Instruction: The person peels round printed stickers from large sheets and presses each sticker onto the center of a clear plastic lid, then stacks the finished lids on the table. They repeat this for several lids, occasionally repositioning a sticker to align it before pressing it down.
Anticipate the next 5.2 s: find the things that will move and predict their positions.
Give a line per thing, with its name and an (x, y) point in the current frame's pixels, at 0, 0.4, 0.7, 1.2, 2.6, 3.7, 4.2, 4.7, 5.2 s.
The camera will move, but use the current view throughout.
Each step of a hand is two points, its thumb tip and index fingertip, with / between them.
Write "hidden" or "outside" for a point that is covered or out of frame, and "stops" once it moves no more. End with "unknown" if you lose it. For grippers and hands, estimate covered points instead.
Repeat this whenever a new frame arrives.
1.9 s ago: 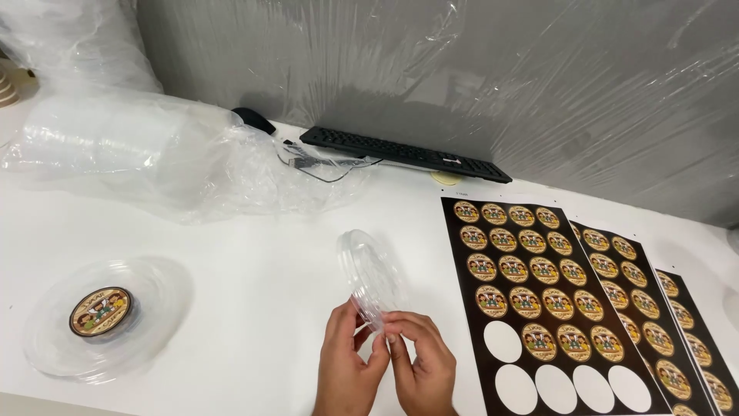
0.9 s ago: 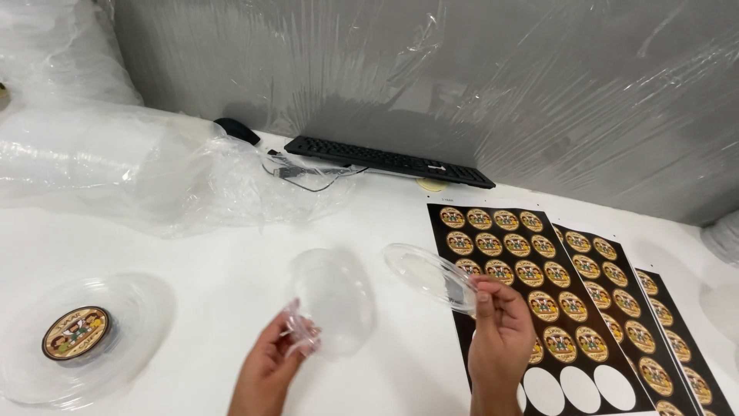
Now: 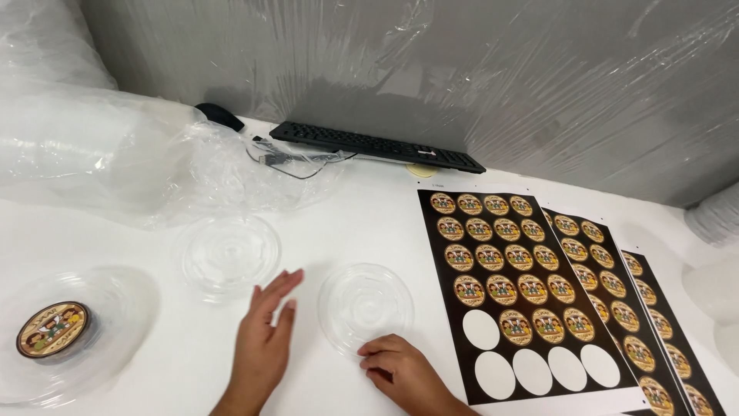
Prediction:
black sheet of round stickers: (516, 291) (516, 291) (520, 287) (533, 289) (527, 291) (526, 295) (527, 296) (523, 299) (530, 304)
round printed sticker: (515, 327) (515, 327) (515, 327) (515, 327) (515, 327) (522, 334) (524, 335) (560, 339) (499, 323)
left hand: (293, 302)/(302, 277) (410, 347)/(408, 310) (475, 354)/(448, 318) (481, 320)/(458, 310) (499, 330)/(501, 324) (501, 342)/(500, 327) (504, 343)/(503, 329) (499, 336)/(474, 310) (480, 312)/(469, 320)
right hand: (368, 377)/(363, 369) (440, 361)/(435, 346) (478, 376)/(505, 334) (506, 360)/(521, 341) (521, 345)/(524, 340) (519, 346)/(519, 342) (526, 345)/(528, 345) (587, 342)/(577, 341) (518, 333)/(525, 330)

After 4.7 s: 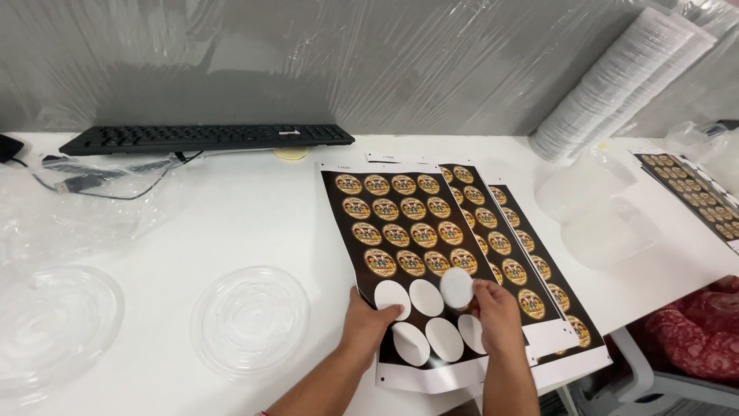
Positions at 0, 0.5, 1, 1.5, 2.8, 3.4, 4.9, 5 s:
round printed sticker: (456, 288) (392, 301) (305, 305) (254, 306) (245, 312) (246, 313) (235, 317) (235, 317)
left hand: (400, 307)/(375, 286) (371, 296)/(364, 306) (296, 322)/(291, 325) (232, 318)/(230, 306) (227, 311)/(218, 315) (233, 311)/(214, 308) (213, 308)/(209, 289) (213, 309)/(210, 290)
right hand: (477, 284)/(469, 285) (411, 305)/(416, 301) (312, 333)/(317, 319) (288, 290)/(293, 289) (265, 300)/(278, 300) (265, 303)/(278, 302) (237, 368)/(239, 310) (236, 364)/(238, 309)

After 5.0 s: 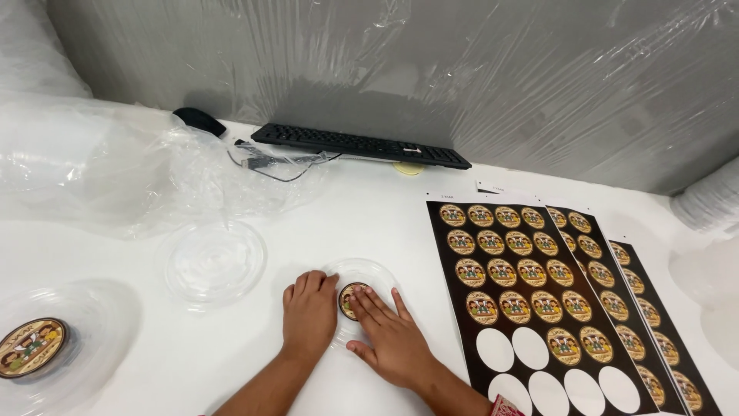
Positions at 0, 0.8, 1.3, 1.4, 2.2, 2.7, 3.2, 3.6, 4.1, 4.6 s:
clear plastic lid: (358, 303) (358, 303) (358, 303) (358, 303) (358, 303) (354, 302) (339, 312) (107, 337) (50, 347) (50, 347)
round printed sticker: (357, 300) (357, 300) (357, 300) (357, 300) (357, 300) (354, 301) (339, 309) (106, 333) (49, 345) (49, 345)
left hand: (334, 292)/(334, 276) (332, 295)/(334, 276) (331, 299)/(335, 280) (333, 299)/(335, 280) (329, 299)/(327, 277) (323, 296)/(324, 263) (289, 313)/(288, 301) (28, 384)/(27, 367) outside outside
right hand: (347, 344)/(354, 298) (352, 337)/(367, 292) (345, 344)/(349, 300) (347, 337)/(348, 299) (353, 347)/(370, 308) (383, 310)/(400, 279) (388, 298)/(386, 274) (303, 301)/(306, 287) (275, 310)/(272, 300) (256, 310)/(251, 297)

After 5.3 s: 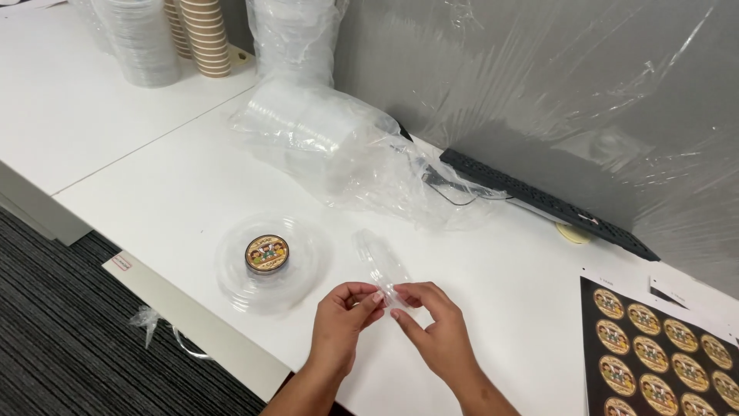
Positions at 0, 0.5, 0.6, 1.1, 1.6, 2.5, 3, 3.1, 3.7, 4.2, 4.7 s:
clear plastic lid: (383, 268) (389, 267) (389, 272) (452, 253) (495, 358) (469, 359) stops
nested clear plastic lids: (376, 269) (383, 268) (382, 273) (393, 266) (360, 257) (352, 255) stops
black sheet of round stickers: (658, 352) (658, 352) (658, 352) (658, 352) (658, 352) (658, 352) outside outside outside outside outside
left hand: (376, 294)/(377, 291) (383, 307)/(376, 293) (384, 309)/(373, 292) (371, 304)/(361, 289) (353, 286)/(357, 284) (457, 344)/(467, 315) outside outside outside outside outside/(651, 406)
right hand: (396, 309)/(397, 289) (395, 312)/(398, 298) (397, 308)/(400, 294) (482, 272)/(483, 266) (504, 414)/(509, 411) outside outside outside outside outside outside

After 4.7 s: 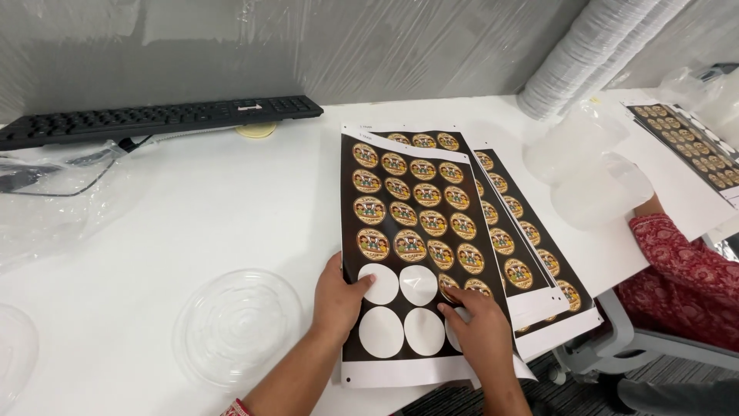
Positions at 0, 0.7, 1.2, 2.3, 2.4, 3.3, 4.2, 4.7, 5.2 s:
black sheet of round stickers: (423, 254) (424, 256) (439, 250) (426, 259) (427, 258) (436, 257) (425, 257) (427, 255) (433, 247)
round printed sticker: (448, 288) (448, 288) (448, 288) (448, 288) (448, 288) (432, 287) (422, 288) (463, 279) (403, 292)
left hand: (372, 275)/(360, 252) (372, 275)/(360, 254) (345, 255)/(392, 248) (391, 311)/(382, 293) (394, 316)/(388, 295) (400, 326)/(406, 312) (389, 312)/(403, 308) (378, 305)/(392, 307) (375, 322)/(371, 365)
right hand: (438, 305)/(449, 288) (437, 308)/(445, 300) (434, 303)/(442, 283) (412, 296)/(414, 289) (416, 296)/(417, 289) (422, 289)/(423, 287) (426, 291)/(424, 288) (481, 279)/(473, 280) (425, 304)/(435, 307)

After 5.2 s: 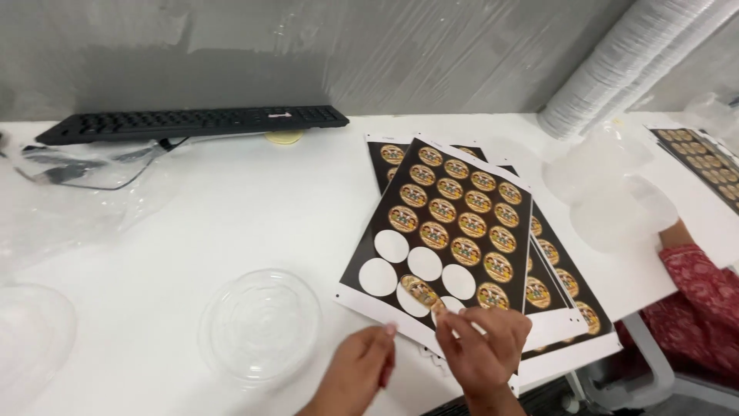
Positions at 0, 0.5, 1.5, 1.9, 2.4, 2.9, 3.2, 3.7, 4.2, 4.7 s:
round printed sticker: (423, 294) (259, 375) (208, 367) (233, 339) (237, 342) (242, 343) stops
left hand: (391, 325)/(386, 367) (282, 366)/(280, 393) (212, 366)/(205, 384) (230, 338)/(224, 357) (233, 340)/(224, 350) (236, 343)/(224, 356) (236, 343)/(221, 359) (235, 343)/(218, 357) (230, 343)/(205, 360) (219, 342)/(204, 355)
right hand: (441, 309)/(451, 311) (311, 377)/(313, 379) (275, 328)/(279, 331) (279, 315)/(283, 316) (274, 330)/(285, 328) (277, 334)/(287, 331) (277, 335)/(287, 331) (275, 338)/(286, 334) (276, 338)/(292, 328) (235, 403)/(238, 334)

